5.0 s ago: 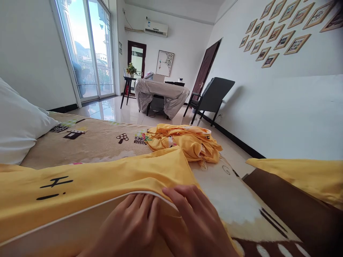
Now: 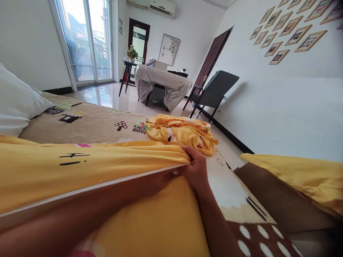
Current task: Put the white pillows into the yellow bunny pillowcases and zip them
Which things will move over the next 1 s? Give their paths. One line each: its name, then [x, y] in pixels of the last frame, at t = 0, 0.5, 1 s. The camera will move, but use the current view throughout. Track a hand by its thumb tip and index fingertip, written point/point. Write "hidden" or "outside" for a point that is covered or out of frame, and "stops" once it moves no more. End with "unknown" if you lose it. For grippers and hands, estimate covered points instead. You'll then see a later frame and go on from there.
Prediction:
left hand: [178, 173]/[180, 163] [179, 177]/[190, 164] [176, 174]/[182, 158]

